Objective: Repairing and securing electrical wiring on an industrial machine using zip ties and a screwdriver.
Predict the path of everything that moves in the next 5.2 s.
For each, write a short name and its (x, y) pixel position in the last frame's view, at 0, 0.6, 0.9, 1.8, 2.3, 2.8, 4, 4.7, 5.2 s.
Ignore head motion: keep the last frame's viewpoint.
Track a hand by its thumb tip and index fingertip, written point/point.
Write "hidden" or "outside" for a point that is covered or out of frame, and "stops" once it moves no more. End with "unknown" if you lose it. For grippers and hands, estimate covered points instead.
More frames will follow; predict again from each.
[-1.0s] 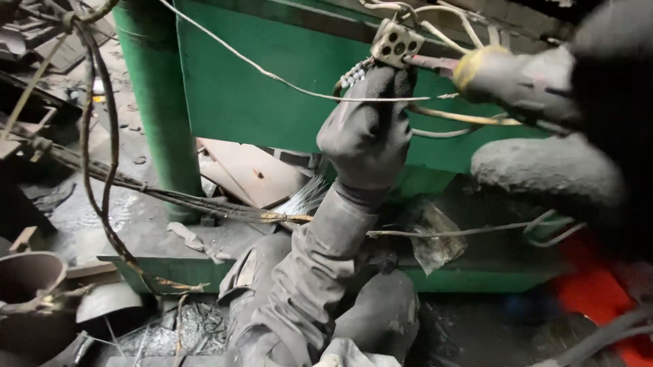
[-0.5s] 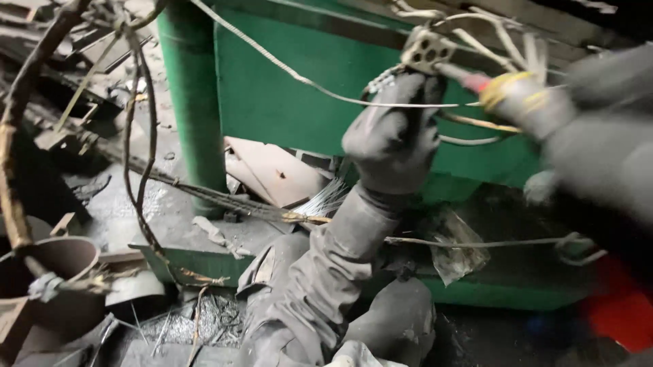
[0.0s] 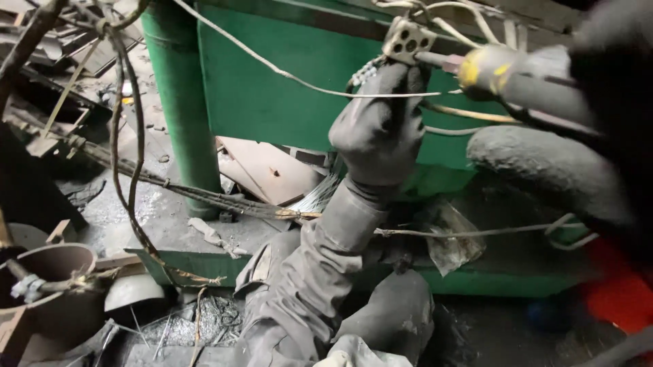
screwdriver with yellow-taped handle: hidden hidden hidden (503, 94) (505, 82) (544, 65) (484, 83) (482, 80) (567, 126)
left hand: (415, 96)/(408, 76) (437, 98)/(413, 74) (452, 83)/(441, 68) (418, 78)/(408, 56) (417, 74)/(408, 49) (412, 77)/(404, 51) (432, 81)/(425, 60) (428, 78)/(420, 61) (441, 61)/(430, 49)

